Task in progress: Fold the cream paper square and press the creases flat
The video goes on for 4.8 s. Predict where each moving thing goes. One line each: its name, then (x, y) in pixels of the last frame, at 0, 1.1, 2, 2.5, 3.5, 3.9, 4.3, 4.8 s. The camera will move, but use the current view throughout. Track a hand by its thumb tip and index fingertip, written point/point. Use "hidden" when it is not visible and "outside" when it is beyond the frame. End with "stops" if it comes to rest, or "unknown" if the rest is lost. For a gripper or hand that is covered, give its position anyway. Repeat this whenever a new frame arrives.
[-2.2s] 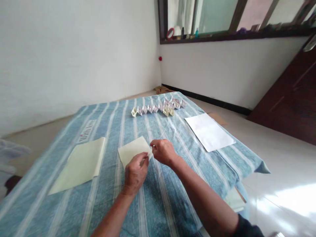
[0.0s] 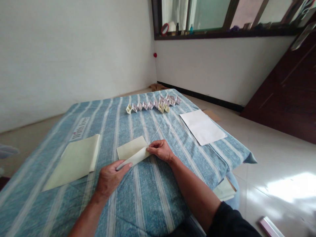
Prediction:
cream paper square: (133, 151) (132, 159) (128, 157) (134, 159) stops
left hand: (130, 164)/(130, 165) (130, 166)/(129, 171) (122, 160)/(123, 164) (127, 161)/(125, 169) (123, 161)/(124, 165) (123, 162)/(126, 161) (121, 162)/(121, 157) (121, 161)/(121, 155)
right hand: (146, 150)/(148, 152) (146, 150)/(149, 155) (138, 154)/(145, 157) (141, 150)/(142, 148) (146, 150)/(142, 144) stops

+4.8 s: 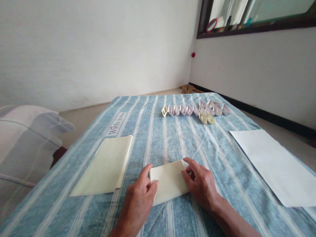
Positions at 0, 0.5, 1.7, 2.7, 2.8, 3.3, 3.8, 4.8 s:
left hand: (155, 179)/(153, 167) (155, 179)/(152, 165) (154, 180)/(152, 169) (154, 179)/(153, 170) (155, 180)/(154, 170) (155, 181)/(158, 175) (155, 181)/(158, 176) (155, 181)/(156, 178)

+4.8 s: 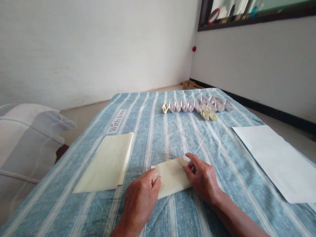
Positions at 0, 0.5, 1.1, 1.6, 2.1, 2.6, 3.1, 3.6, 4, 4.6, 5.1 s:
cream paper square: (170, 177) (171, 176) (172, 176) (173, 175) (170, 174) (170, 173) (170, 170) (169, 172) (170, 169) stops
left hand: (156, 177)/(157, 175) (158, 175)/(165, 176) (159, 178)/(167, 174) (165, 179)/(169, 175) (165, 179)/(168, 174) (166, 181)/(168, 172) (167, 183)/(169, 172) (166, 186)/(169, 171) (168, 184)/(170, 168) (170, 184)/(169, 165) (165, 186)/(168, 167)
right hand: (188, 166)/(185, 156) (188, 166)/(184, 156) (188, 166)/(185, 156) (187, 167)/(182, 165) (176, 176)/(174, 178) (176, 177)/(172, 176) (174, 179)/(170, 172) (174, 184)/(170, 173) (174, 187)/(173, 171) (181, 186)/(176, 168) (188, 181)/(178, 168)

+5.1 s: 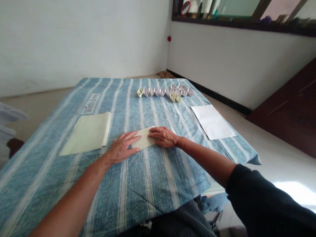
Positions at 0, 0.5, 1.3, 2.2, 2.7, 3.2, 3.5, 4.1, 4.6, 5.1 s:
cream paper square: (143, 138) (143, 138) (142, 137) (145, 138) (143, 139) (143, 139) (143, 139) (143, 138) (140, 136) (141, 118)
left hand: (138, 148)/(141, 137) (136, 149)/(139, 138) (135, 148)/(138, 137) (136, 158)/(139, 148) (132, 162)/(138, 151) (131, 161)/(138, 151) (130, 162)/(137, 150) (137, 148)/(144, 149) (132, 144)/(139, 147) (129, 118)/(135, 118)
right hand: (156, 143)/(148, 136) (159, 141)/(150, 137) (150, 149)/(146, 140) (136, 164)/(136, 152) (135, 166)/(135, 150) (146, 155)/(146, 147) (153, 150)/(154, 145) (157, 142)/(158, 143) (155, 128)/(155, 132) (151, 112)/(147, 113)

